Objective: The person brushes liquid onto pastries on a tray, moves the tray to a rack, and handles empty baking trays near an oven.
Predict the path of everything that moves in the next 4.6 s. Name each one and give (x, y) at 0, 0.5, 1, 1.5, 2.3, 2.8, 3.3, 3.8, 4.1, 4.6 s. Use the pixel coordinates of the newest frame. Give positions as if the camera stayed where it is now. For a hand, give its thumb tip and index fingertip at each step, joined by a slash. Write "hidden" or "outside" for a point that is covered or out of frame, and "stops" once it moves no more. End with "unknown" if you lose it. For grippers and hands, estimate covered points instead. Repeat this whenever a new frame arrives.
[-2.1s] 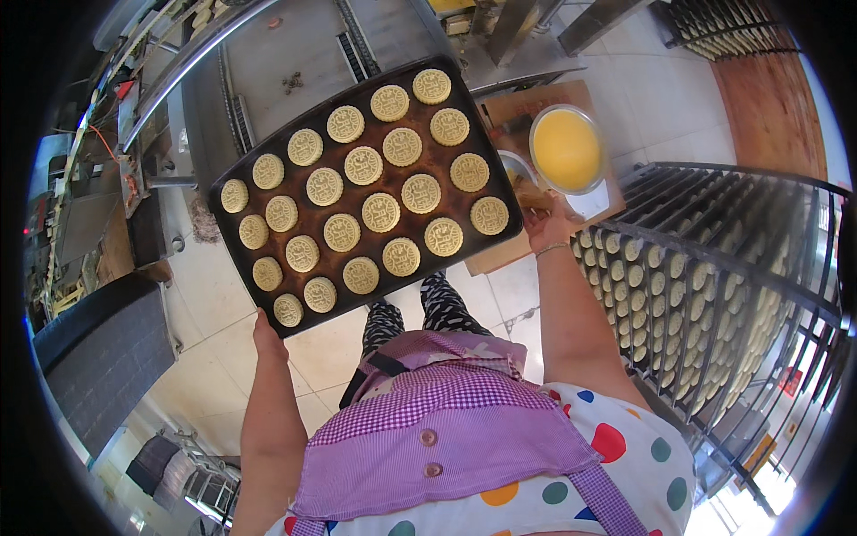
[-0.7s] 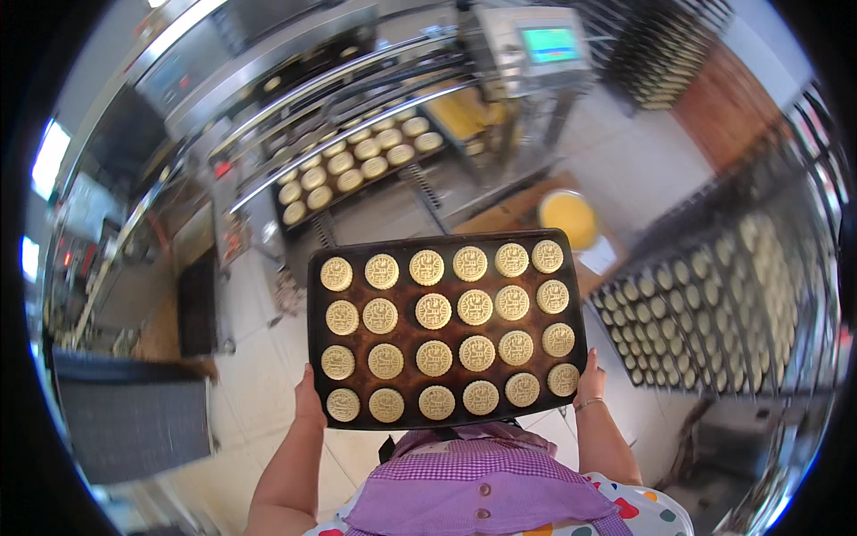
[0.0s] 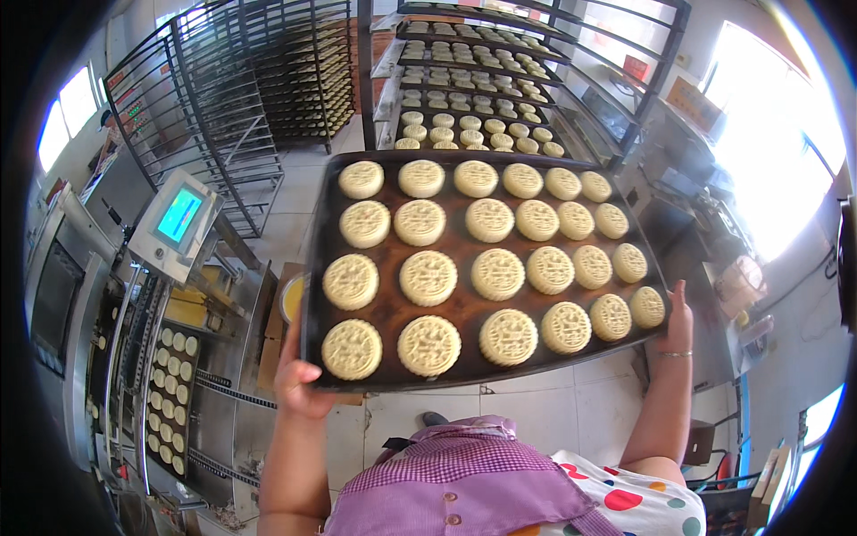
black baking tray of mooncakes: (479, 265) (463, 179) (452, 144) hidden hidden hidden hidden hidden hidden hidden
left hand: (316, 377)/(317, 292) (297, 211)/(319, 200) (265, 419)/(262, 400) outside unknown
right hand: (684, 280)/(659, 289) (557, 224)/(543, 221) (499, 183)/(487, 181) (257, 517)/(276, 521) outside unknown

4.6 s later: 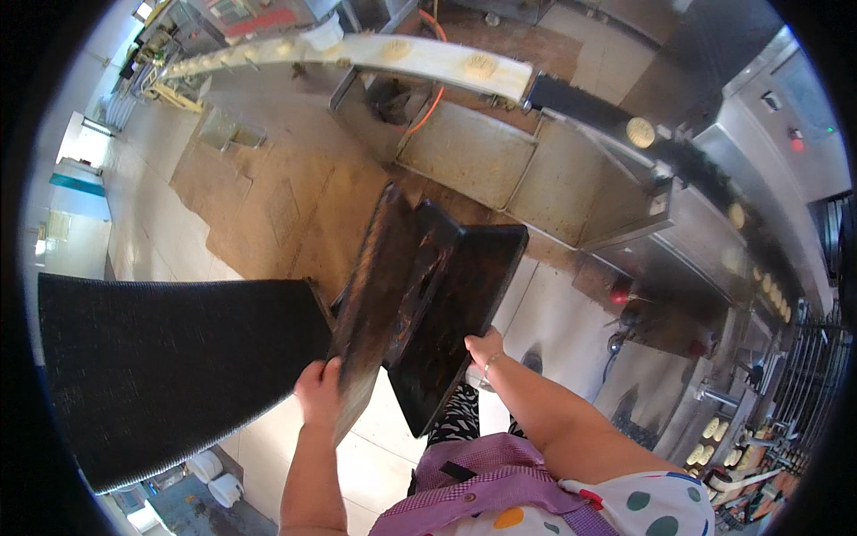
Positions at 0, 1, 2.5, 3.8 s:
empty black baking tray with reddish stains: (375, 301) (579, 292) (656, 291) (797, 373)
empty black baking tray with orange ring marks: (458, 322) (808, 353) (820, 199) hidden
left hand: (335, 363)/(330, 373) (556, 306)/(531, 303) (616, 320)/(597, 318) (714, 349)/(705, 301)
right hand: (466, 336)/(472, 329) (784, 421)/(788, 418) (817, 232)/(815, 235) (769, 429)/(771, 413)

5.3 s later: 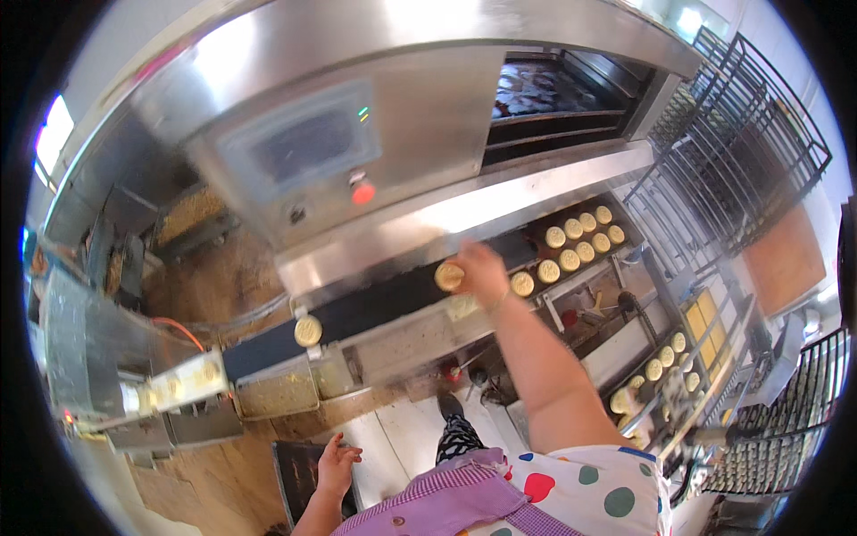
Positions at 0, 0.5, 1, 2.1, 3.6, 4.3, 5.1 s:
empty black baking tray with streaky stains: (311, 482) (311, 482) (320, 481) (267, 533) (405, 423) (417, 428) (578, 378)
empty black baking tray with orange ring marks: hidden hidden hidden (318, 526) (614, 129) (581, 83) (581, 83)
left hand: (352, 451)/(342, 434) (350, 512)/(333, 501) (362, 508)/(365, 510) outside (366, 463)/(354, 464) (374, 469)/(359, 475) (427, 477)/(432, 412)
right hand: (463, 253)/(462, 242) (383, 495)/(381, 491) (418, 499)/(419, 496) (346, 527)/(345, 518) (640, 156)/(643, 161) (458, 410)/(455, 421) (640, 429)/(658, 403)

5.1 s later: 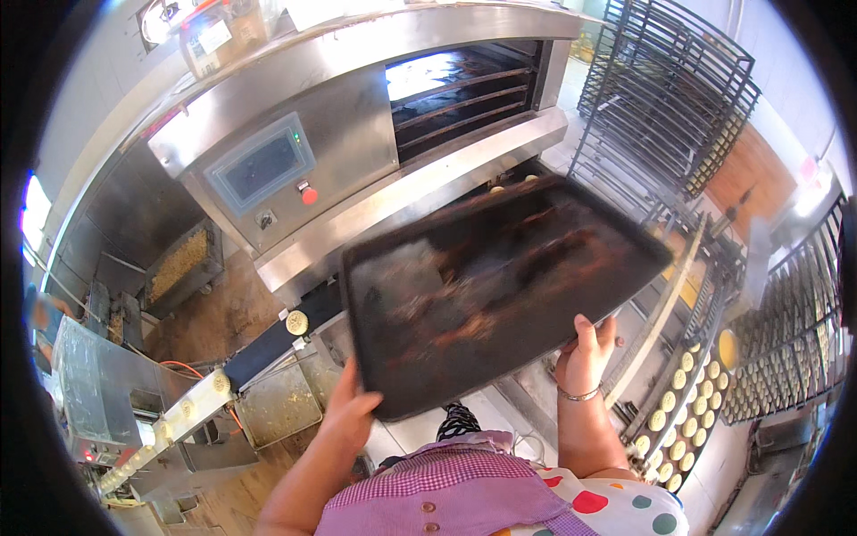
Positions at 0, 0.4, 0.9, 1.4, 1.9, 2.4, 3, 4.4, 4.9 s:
empty black baking tray with streaky stains: (495, 295) (511, 121) (440, 77) hidden hidden hidden hidden hidden hidden
empty black baking tray with rusty circle pattern: (332, 502) (332, 502) (332, 502) (332, 502) (332, 502) (358, 497) (327, 515) (365, 398) (456, 316)
left hand: (378, 403)/(374, 348) (454, 178)/(439, 136) (376, 278)/(359, 251) (360, 445)/(359, 441) outside outside outside outside/(258, 502) (298, 440)/(297, 353)
right hand: (575, 325)/(589, 299) (575, 160)/(602, 143) (431, 74)/(462, 73) (389, 280)/(388, 277) (424, 485)/(422, 480) (464, 459)/(464, 454) (450, 481)/(451, 475) (474, 398)/(470, 373) (568, 362)/(601, 330)

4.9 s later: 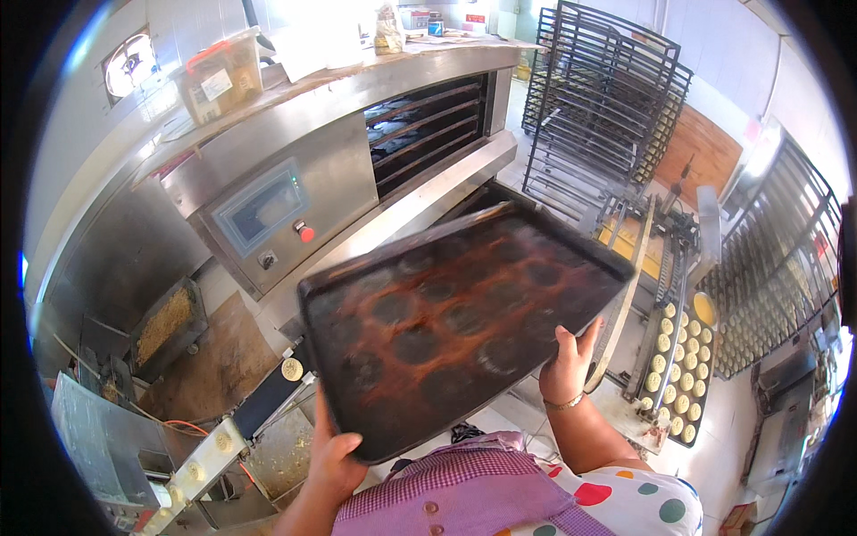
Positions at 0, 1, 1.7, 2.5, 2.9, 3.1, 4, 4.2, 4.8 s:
empty black baking tray with rusty circle pattern: (455, 326) (473, 154) (404, 132) hidden hidden hidden hidden hidden hidden
left hand: (361, 447)/(337, 374) (433, 182)/(413, 151) (361, 267)/(347, 248) (460, 462)/(456, 462) (501, 527)/(495, 534) (577, 517)/(571, 516) (694, 453)/(693, 446) (703, 434)/(701, 425) (685, 411)/(683, 412)
right hand: (562, 331)/(580, 301) (532, 155)/(549, 137) (399, 109)/(421, 106) (505, 356)/(492, 344) (583, 467)/(570, 456) (650, 483)/(642, 474) (732, 426)/(729, 421) (732, 401)/(729, 395) (712, 351)/(714, 338)

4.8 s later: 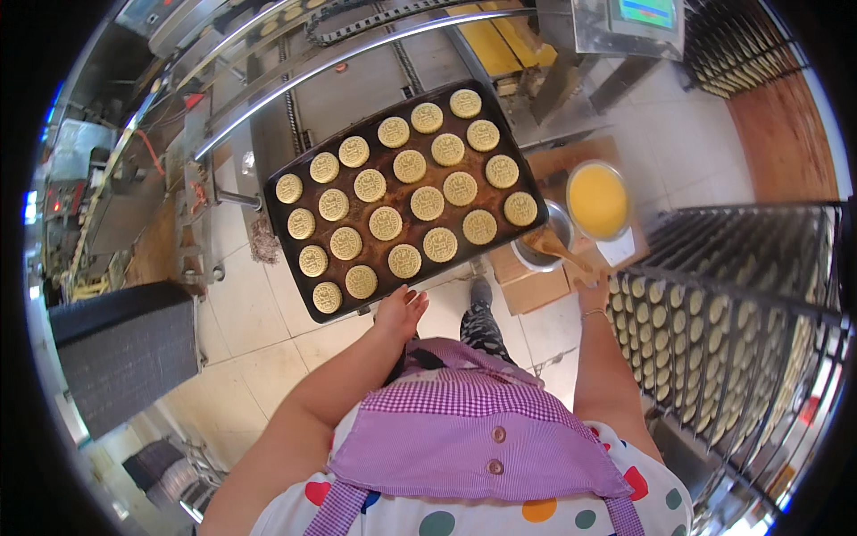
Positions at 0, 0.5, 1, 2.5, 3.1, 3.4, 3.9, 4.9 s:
black baking tray of mooncakes: (399, 196) (401, 204) (413, 214) (398, 231) stops
wooden-handled pastry brush: (560, 251) (564, 238) (555, 222) (419, 168) (381, 157) (382, 158) (346, 230) (485, 155)
left hand: (404, 288)/(408, 291) (404, 299)/(404, 295) (401, 316)/(399, 316) (389, 343)/(395, 343) (351, 365)/(351, 361) (351, 368)/(350, 363) (353, 362)/(351, 356) (390, 354)/(386, 345)
right hand: (574, 280)/(599, 270) (584, 245)/(587, 237) (544, 228)/(545, 218) (414, 180)/(425, 157) (381, 167)/(384, 152) (387, 165)/(392, 150) (344, 237)/(347, 217) (474, 168)/(481, 150)

